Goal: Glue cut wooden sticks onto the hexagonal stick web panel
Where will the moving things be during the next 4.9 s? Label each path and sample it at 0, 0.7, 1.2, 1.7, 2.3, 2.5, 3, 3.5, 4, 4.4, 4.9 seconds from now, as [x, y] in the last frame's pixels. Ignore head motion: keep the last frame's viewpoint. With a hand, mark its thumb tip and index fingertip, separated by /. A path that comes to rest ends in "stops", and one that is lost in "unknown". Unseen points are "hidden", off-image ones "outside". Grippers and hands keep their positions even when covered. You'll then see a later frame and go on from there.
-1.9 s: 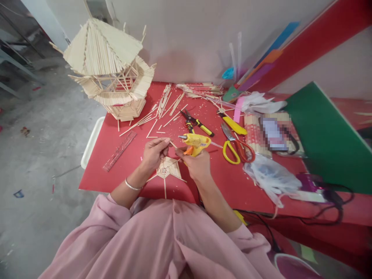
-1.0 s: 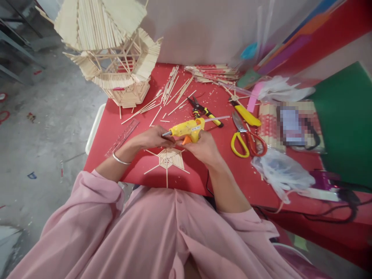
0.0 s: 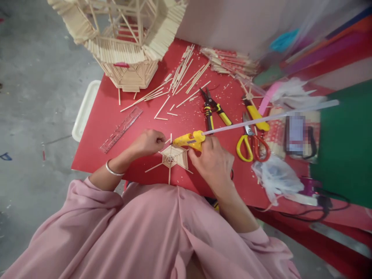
yellow hot glue gun: [192, 140] [188, 137] [188, 137] [188, 137] [199, 138] [198, 142] [195, 146] [182, 144] stops
right hand: [193, 147]/[199, 141] [193, 144]/[197, 137] [193, 143]/[198, 138] [193, 144]/[198, 138] [194, 144]/[206, 144] [190, 149]/[205, 148] [189, 152]/[201, 151] [186, 152]/[191, 149] stops

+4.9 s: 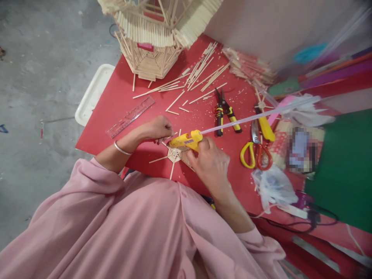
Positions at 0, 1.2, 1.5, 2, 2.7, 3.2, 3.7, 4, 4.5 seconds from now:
yellow hot glue gun: [189, 140] [203, 138] [204, 139] [234, 162] stops
short cut wooden stick: [174, 134] hidden hidden hidden [172, 141] stops
left hand: [169, 136]/[168, 138] [169, 139]/[169, 142] [169, 139]/[169, 143] [168, 139]/[168, 142] [174, 139]/[170, 141] [172, 139]/[171, 141] [169, 141]/[171, 141] [167, 143]/[173, 142] [165, 143]/[172, 141]
right hand: [193, 149]/[196, 146] [205, 146]/[208, 144] [202, 146]/[209, 146] [229, 166]/[231, 177] [184, 159]/[183, 153] [176, 158]/[173, 150] stops

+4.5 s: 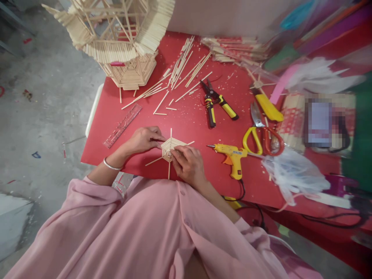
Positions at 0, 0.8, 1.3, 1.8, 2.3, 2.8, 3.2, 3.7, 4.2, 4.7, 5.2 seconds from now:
hexagonal stick web panel: [170, 149] [170, 149] [170, 149] [170, 149] [170, 149] [170, 149] [170, 149] [170, 149] [170, 149] [170, 149] [179, 144]
left hand: [160, 145]/[166, 142] [161, 142]/[166, 142] [158, 143]/[166, 142] [159, 144]/[166, 142] [159, 144]/[166, 142] [158, 143]/[166, 142] [158, 142]/[166, 142] [158, 143]/[165, 141] [156, 139]/[158, 140] [154, 137]/[156, 139] [161, 131]/[162, 133]
right hand: [173, 158]/[169, 150] [173, 157]/[169, 150] [173, 157]/[170, 150] [173, 157]/[170, 150] [173, 157]/[169, 150] [172, 157]/[170, 150] [173, 157]/[169, 150] [173, 155]/[169, 149] [177, 155]/[173, 149] [186, 157]/[184, 152] [191, 157]/[191, 150]

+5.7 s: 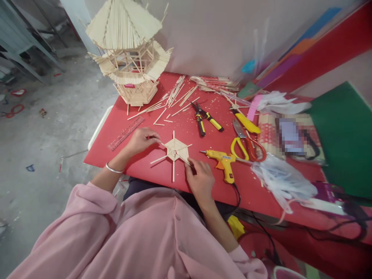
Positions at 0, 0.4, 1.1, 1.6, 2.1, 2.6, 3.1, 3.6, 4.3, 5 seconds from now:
hexagonal stick web panel: [176, 150] [172, 154] stops
scissors with yellow and red handles: [245, 143] [245, 143] [245, 143] [245, 143] [245, 143] [245, 143] [241, 137] [242, 130] [199, 126] [211, 99]
thin wooden stick: [160, 116] [160, 116] [160, 117] [161, 119] [159, 142] [171, 148] [182, 138] [176, 116] [180, 101] [189, 99]
left hand: [160, 138]/[160, 141] [161, 134]/[160, 138] [154, 119]/[155, 119] [150, 127]/[151, 127] [149, 145]/[150, 149] [161, 149]/[160, 153] [180, 146]/[179, 145] [178, 119]/[176, 122] [179, 105]/[182, 105] [189, 103]/[187, 110]
right hand: [187, 163]/[187, 159] [181, 172]/[180, 169] [184, 163]/[181, 159] [192, 166]/[186, 158] [185, 163]/[184, 158] [185, 156]/[186, 148] [232, 146]/[234, 141] [231, 130]/[245, 117] [190, 121]/[185, 118] [193, 92]/[200, 90]

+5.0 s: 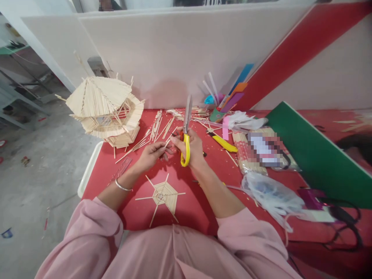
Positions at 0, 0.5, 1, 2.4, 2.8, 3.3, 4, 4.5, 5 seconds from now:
hexagonal stick web panel: [164, 195] [164, 195] [164, 195] [164, 195] [164, 195] [165, 193] [162, 185] [159, 186] [158, 187]
scissors with yellow and red handles: [186, 139] [179, 154] [174, 156] [185, 154] [227, 163] [230, 167] stops
thin wooden stick: [167, 142] [157, 140] [155, 140] [158, 143] [161, 159] [156, 175] [145, 186] [145, 185] [145, 182]
left hand: [169, 146]/[169, 148] [160, 143]/[160, 138] [158, 144]/[161, 145] [160, 145]/[163, 142] [157, 161]/[161, 160] [151, 176]/[153, 178] [141, 188]/[144, 190] [141, 187]/[143, 187] [141, 184]/[144, 185]
right hand: [169, 137]/[176, 130] [169, 154]/[173, 148] [165, 156]/[170, 148] [177, 153]/[182, 150] [225, 164]/[231, 156] [175, 216]/[183, 216] [181, 189]/[182, 188] [172, 207]/[175, 207] [178, 193]/[177, 184]

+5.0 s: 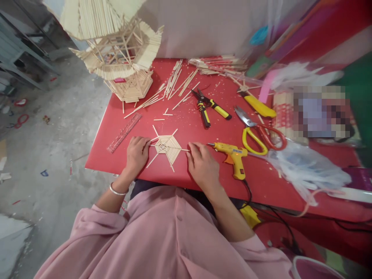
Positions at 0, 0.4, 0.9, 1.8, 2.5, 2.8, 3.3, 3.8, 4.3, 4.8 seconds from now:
scissors with yellow and red handles: [257, 133] [257, 133] [257, 133] [257, 133] [257, 133] [257, 133] [257, 133] [250, 134] [226, 122] [187, 124]
thin wooden stick: [153, 139] [157, 137] [155, 118] [169, 114] [168, 135] [167, 136] [177, 124] [177, 119] [171, 103] [162, 102]
left hand: [149, 141]/[152, 143] [151, 138]/[154, 141] [150, 120]/[152, 122] [164, 114]/[164, 115] [162, 134]/[164, 137] [161, 134]/[163, 137] [178, 126]/[173, 127] [180, 124]/[178, 119] [173, 102]/[169, 102] [167, 103]/[166, 104]
right hand: [188, 153]/[187, 145] [187, 156]/[186, 157] [187, 159]/[187, 161] [185, 159]/[186, 162] [186, 158]/[186, 161] [186, 158]/[185, 161] [226, 132]/[229, 128] [246, 134]/[256, 123] [214, 116]/[224, 97] [176, 124]/[180, 112]

